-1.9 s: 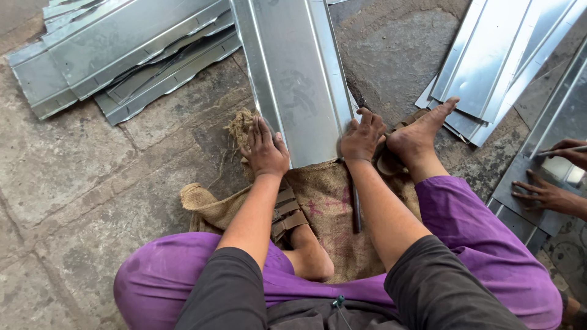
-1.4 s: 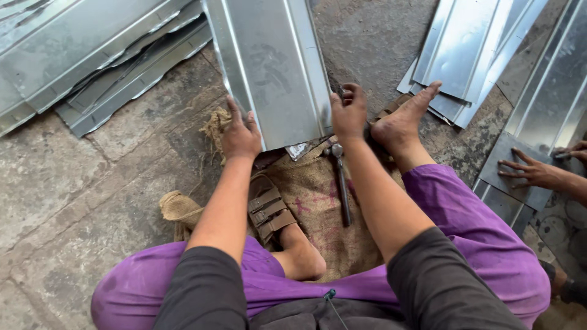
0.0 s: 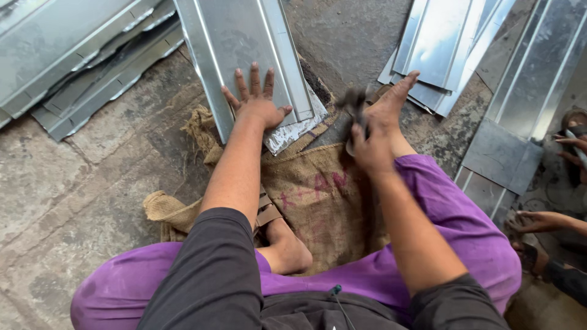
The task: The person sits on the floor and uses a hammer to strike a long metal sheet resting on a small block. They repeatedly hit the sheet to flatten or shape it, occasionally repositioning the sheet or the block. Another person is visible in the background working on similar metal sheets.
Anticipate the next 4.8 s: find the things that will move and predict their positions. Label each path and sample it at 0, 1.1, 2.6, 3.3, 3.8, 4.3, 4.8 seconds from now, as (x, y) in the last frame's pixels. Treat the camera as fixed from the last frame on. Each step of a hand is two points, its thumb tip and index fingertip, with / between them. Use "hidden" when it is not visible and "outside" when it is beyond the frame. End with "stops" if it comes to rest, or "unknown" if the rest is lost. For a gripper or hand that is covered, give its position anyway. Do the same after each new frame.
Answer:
long ribbed metal sheet: (242, 50) (240, 42) (237, 43) (243, 50) (282, 51) (284, 54) (296, 63)
ball-peen hammer: (359, 124) (335, 114) (337, 123) (365, 128) (362, 122) (340, 118) (335, 154)
left hand: (290, 106)/(267, 67) (289, 102)/(273, 67) (288, 103)/(273, 69) (209, 81)/(196, 86) (251, 70)/(250, 89) (247, 57)/(243, 77) (250, 59)/(249, 76)
right hand: (356, 125)/(358, 127) (344, 119)/(348, 116) (339, 132)/(340, 138) (365, 125)/(360, 141) (358, 121)/(357, 134) (342, 139)/(342, 141) (336, 157)/(334, 144)

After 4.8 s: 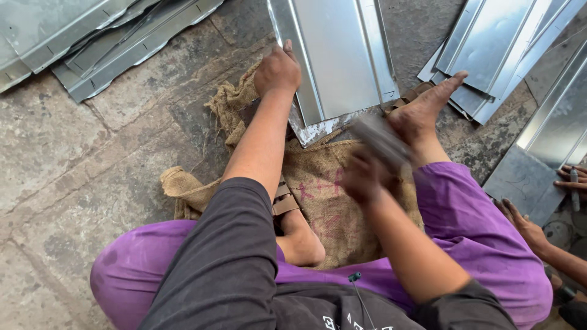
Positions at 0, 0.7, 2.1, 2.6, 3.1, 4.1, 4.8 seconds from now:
long ribbed metal sheet: (334, 53) (330, 49) (326, 42) (316, 27) (305, 17) (298, 16) (312, 8)
ball-peen hammer: (374, 154) (341, 120) (340, 148) (345, 179) (336, 195) stops
left hand: (288, 42)/(282, 60) (286, 42)/(282, 62) (285, 44)/(282, 65) (283, 48)/(269, 50) (272, 53)/(263, 52) (277, 73)/(259, 64) outside/(268, 11)
right hand: (372, 157)/(370, 143) (344, 139)/(349, 135) (334, 161)/(337, 160) (342, 181)/(342, 191) (371, 151)/(377, 147) (367, 73)/(385, 59) (369, 76)/(394, 65)

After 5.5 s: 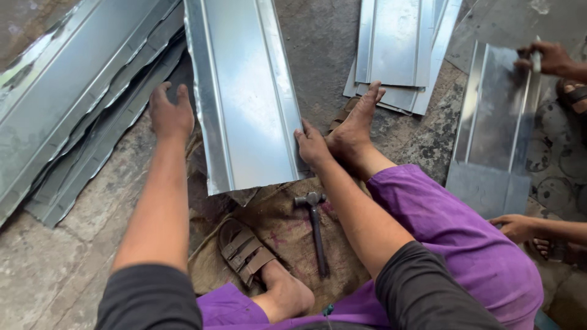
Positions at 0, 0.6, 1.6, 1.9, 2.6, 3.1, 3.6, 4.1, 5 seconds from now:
long ribbed metal sheet: (241, 82) (245, 97) (237, 105) (239, 113) (248, 109) (256, 101) (254, 104) (264, 99) (267, 89)
ball-peen hammer: (316, 229) (316, 229) (315, 221) (318, 219) (338, 183) (315, 204) (422, 288) (419, 227) (287, 193)
left hand: (183, 89)/(168, 86) (232, 218)/(220, 224) (163, 191)/(160, 205) (161, 188)/(151, 205) (167, 180)/(158, 195) (176, 179)/(167, 194) (171, 180)/(158, 195) (169, 182)/(160, 195) (166, 183)/(158, 195)
right hand: (295, 132)/(303, 118) (296, 165)/(299, 153) (310, 197)/(320, 189) (311, 220)/(327, 199) (328, 198)/(339, 179) (285, 193)/(288, 178) (322, 223)/(328, 209) (340, 223)/(344, 222) (289, 197)/(291, 182)

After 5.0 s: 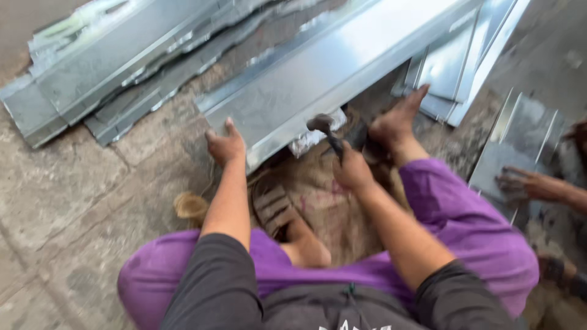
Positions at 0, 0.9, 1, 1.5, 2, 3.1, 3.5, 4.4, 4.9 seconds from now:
long ribbed metal sheet: (335, 62) (340, 63) (338, 65) (342, 58) (340, 57) (321, 82) (314, 86) (320, 85) (308, 81)
ball-peen hammer: (336, 147) (472, 140) (451, 183) (359, 143) (351, 162) (367, 190) (357, 189) (369, 152) (348, 122)
left hand: (229, 121)/(217, 132) (224, 120)/(212, 130) (224, 121)/(213, 131) (223, 119)/(212, 129) (222, 119)/(209, 128) (193, 123)/(170, 131) (176, 126)/(151, 134) (251, 159)/(265, 131) (236, 159)/(249, 131)
right hand: (338, 149)/(342, 137) (419, 150)/(415, 129) (402, 158)/(396, 138) (350, 149)/(347, 145) (331, 158)/(330, 158) (357, 194)/(364, 204) (353, 197)/(361, 199) (367, 156)/(368, 159) (351, 128)/(354, 127)

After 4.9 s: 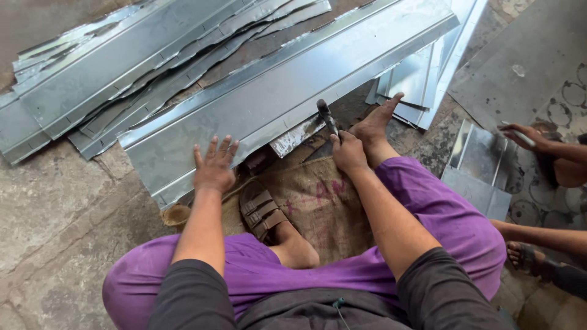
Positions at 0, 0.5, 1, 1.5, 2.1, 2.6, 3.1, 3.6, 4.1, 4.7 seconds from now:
ball-peen hammer: (332, 128) (470, 114) (324, 115) (306, 146) (316, 147) (353, 147) (379, 148) (358, 157) (330, 163) (312, 149)
left hand: (225, 168)/(237, 141) (243, 172)/(227, 139) stops
right hand: (335, 133)/(338, 133) (438, 118)/(438, 116) (330, 136)/(329, 135) (316, 154)/(323, 158) (321, 148)/(326, 150) (371, 138)/(372, 142) (346, 141)/(343, 139) (335, 156)/(327, 158) (320, 166)/(317, 165) (318, 153)/(321, 155)

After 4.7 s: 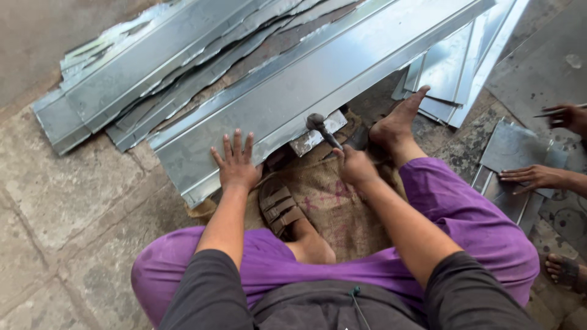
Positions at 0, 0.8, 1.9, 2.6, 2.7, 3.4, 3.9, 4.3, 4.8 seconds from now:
long ribbed metal sheet: (312, 84) (308, 87) (294, 72) (285, 89) (288, 96) (286, 99) (278, 103) (280, 102) (270, 108)
ball-peen hammer: (332, 141) (340, 147) (357, 174) (355, 182) (360, 180) (397, 133) (364, 118) (374, 107) (370, 98)
left hand: (264, 163)/(250, 133) (254, 159)/(251, 132) (265, 160)/(246, 121) (258, 151)/(274, 130) (257, 152)/(274, 131) (250, 151)/(262, 121) (243, 157)/(268, 137) (242, 159)/(265, 133) (260, 152)/(277, 132)
right hand: (337, 146)/(341, 148) (345, 155)/(349, 164) (350, 187)/(359, 197) (349, 193)/(363, 200) (349, 194)/(362, 202) (393, 148)/(399, 143) (370, 135)/(376, 126) (368, 133)/(374, 126) (372, 130)/(379, 119)

